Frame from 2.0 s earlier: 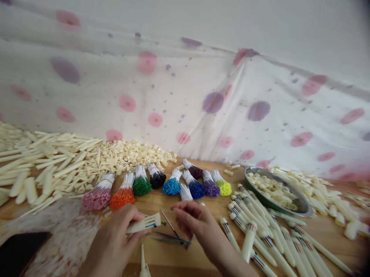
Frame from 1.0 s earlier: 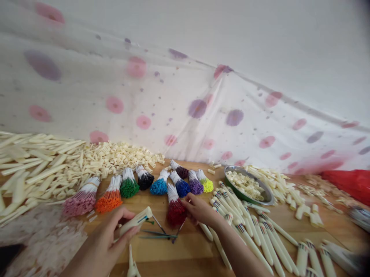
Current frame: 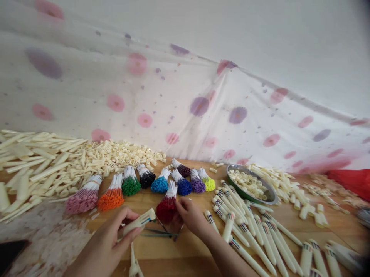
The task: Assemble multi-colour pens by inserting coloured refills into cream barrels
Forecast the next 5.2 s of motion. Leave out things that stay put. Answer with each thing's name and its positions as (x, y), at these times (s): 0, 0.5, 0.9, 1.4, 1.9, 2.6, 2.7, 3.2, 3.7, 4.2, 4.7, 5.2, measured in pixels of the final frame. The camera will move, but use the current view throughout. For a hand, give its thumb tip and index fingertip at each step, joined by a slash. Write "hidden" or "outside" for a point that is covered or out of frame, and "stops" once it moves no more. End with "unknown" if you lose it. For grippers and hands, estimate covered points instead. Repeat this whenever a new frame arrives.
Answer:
cream multi-colour pen barrel: (138, 222) (136, 222) (133, 218) (136, 224) (142, 231) (141, 230) (141, 231) (142, 232) (147, 231) (145, 226) (146, 225) (146, 228)
red-tipped refill: (176, 202) (175, 207) (175, 220) (173, 226) (171, 233) (172, 232) (172, 233) (168, 234) (164, 232) (162, 226) (163, 225) hidden
left hand: (140, 226)/(139, 226) (137, 223)/(137, 223) (129, 222)/(138, 211) (132, 225)/(143, 215) (138, 233)/(150, 222) (137, 232)/(148, 222) (137, 233)/(149, 222) (138, 232)/(149, 224) (146, 234)/(154, 222) (141, 231)/(148, 217) (141, 231)/(149, 217) (143, 233)/(150, 219)
right hand: (176, 200)/(175, 211) (179, 219)/(180, 234) (191, 226)/(195, 238) (190, 228)/(197, 242) (189, 233)/(197, 247) (191, 232)/(199, 247) (190, 232)/(198, 246) (187, 233)/(193, 247) (166, 243)/(163, 237) (167, 232)/(154, 229) (168, 226)/(156, 228) (165, 231)/(153, 235)

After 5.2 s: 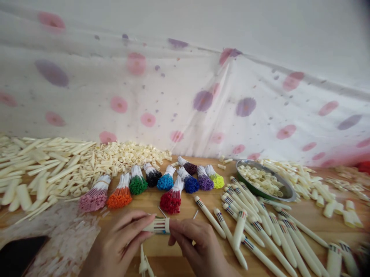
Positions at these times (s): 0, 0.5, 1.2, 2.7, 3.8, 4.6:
cream multi-colour pen barrel: (151, 226) (153, 228) (156, 237) (158, 241) (155, 234) (145, 221)
left hand: (149, 231)/(155, 217) (148, 235)/(156, 220) (154, 239)/(163, 227) (155, 244)/(165, 233) (152, 237)/(160, 227) (148, 224)/(144, 221)
right hand: (171, 230)/(160, 234) (170, 233)/(158, 233) (173, 243)/(167, 252) (182, 244)/(171, 251) (166, 243)/(158, 242) (200, 183)/(200, 188)

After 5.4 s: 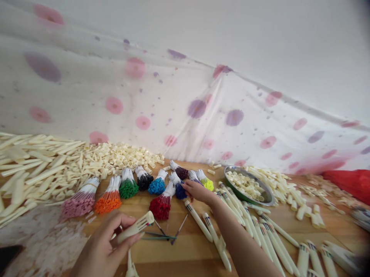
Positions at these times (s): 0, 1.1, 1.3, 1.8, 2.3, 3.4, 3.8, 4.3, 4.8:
cream multi-colour pen barrel: (136, 227) (134, 223) (137, 228) (140, 236) (142, 243) (142, 228) stops
blue-tipped refill: (180, 183) (168, 241) (169, 245) (166, 253) (167, 256) (161, 229) stops
left hand: (138, 233)/(134, 232) (128, 227)/(141, 216) (130, 228)/(144, 221) (132, 232)/(149, 228) (138, 238)/(152, 235) (134, 232)/(145, 217) (131, 233)/(143, 218) (131, 232)/(144, 217) (135, 235)/(146, 220)
right hand: (179, 191)/(179, 189) (192, 260)/(195, 275) (192, 262)/(197, 272) (196, 267)/(198, 269) (198, 269)/(200, 271) (167, 233)/(160, 230) (169, 228)/(164, 231) (168, 227)/(161, 233) (163, 230)/(157, 238)

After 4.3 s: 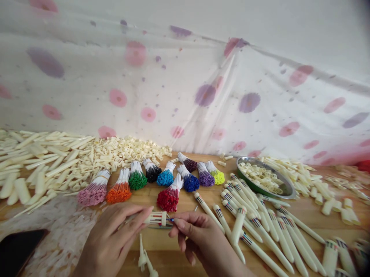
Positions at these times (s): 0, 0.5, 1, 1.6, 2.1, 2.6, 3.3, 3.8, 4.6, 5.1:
cream multi-colour pen barrel: (149, 219) (151, 220) (153, 225) (154, 229) (155, 233) (154, 232) (149, 228) (140, 214) (142, 216) (143, 218)
left hand: (139, 223)/(152, 209) (143, 226)/(154, 212) (145, 228)/(157, 216) (152, 230)/(161, 224) (154, 232)/(163, 225) (150, 232)/(162, 221) (148, 227)/(147, 230) (144, 216)/(136, 217) (142, 221)/(136, 220) (144, 222)/(140, 222)
right hand: (176, 220)/(170, 225) (171, 222)/(166, 229) (168, 225)/(165, 237) (173, 231)/(173, 247) (180, 233)/(173, 242) (174, 230)/(169, 246) (165, 234)/(159, 240) (196, 160)/(197, 159) (194, 171)/(195, 168) (188, 169)/(189, 169)

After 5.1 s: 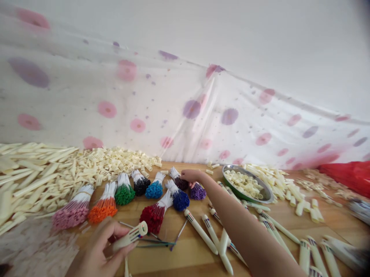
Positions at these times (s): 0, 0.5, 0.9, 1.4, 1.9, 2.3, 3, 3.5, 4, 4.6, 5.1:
cream multi-colour pen barrel: (129, 237) (130, 235) (124, 228) (131, 239) (133, 240) (135, 245) (133, 240) (132, 240) (136, 238) stops
dark brown-tipped refill: hidden (183, 180) (170, 226) (159, 238) (159, 240) (157, 244) (159, 236) (152, 237) hidden hidden hidden
left hand: (130, 241)/(126, 241) (130, 239)/(126, 241) (122, 230)/(126, 230) (123, 240)/(134, 236) (123, 243)/(136, 239) (126, 245)/(137, 242) (128, 241)/(133, 239) (126, 240)/(134, 238) (132, 238)/(137, 236) (132, 238)/(139, 237) (128, 239)/(137, 235)
right hand: (178, 180)/(178, 179) (184, 184)/(184, 184) (180, 224)/(186, 234) (167, 237)/(171, 248) (167, 236)/(170, 249) (162, 242)/(164, 254) (174, 234)/(172, 233) (156, 233)/(156, 243) (156, 233)/(153, 247) (151, 230)/(152, 244) (148, 248)/(143, 247)

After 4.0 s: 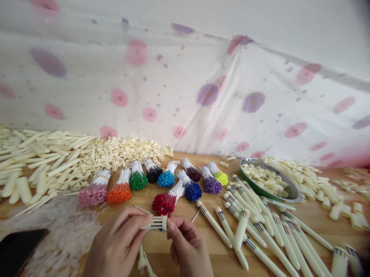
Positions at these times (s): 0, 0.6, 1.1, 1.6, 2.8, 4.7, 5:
cream multi-colour pen barrel: (149, 223) (150, 223) (148, 223) (151, 223) (154, 222) (143, 214) (143, 215)
left hand: (145, 223)/(150, 222) (145, 223)/(152, 222) (142, 223)/(150, 220) (141, 226)/(154, 220) (146, 224)/(156, 218) (140, 219)/(139, 216) (139, 218)/(138, 216)
right hand: (169, 220)/(165, 233) (164, 217)/(165, 230) (161, 235)/(156, 231) (165, 222)/(161, 226) (167, 222)/(167, 225) (212, 179)/(215, 178) (206, 178)/(206, 177)

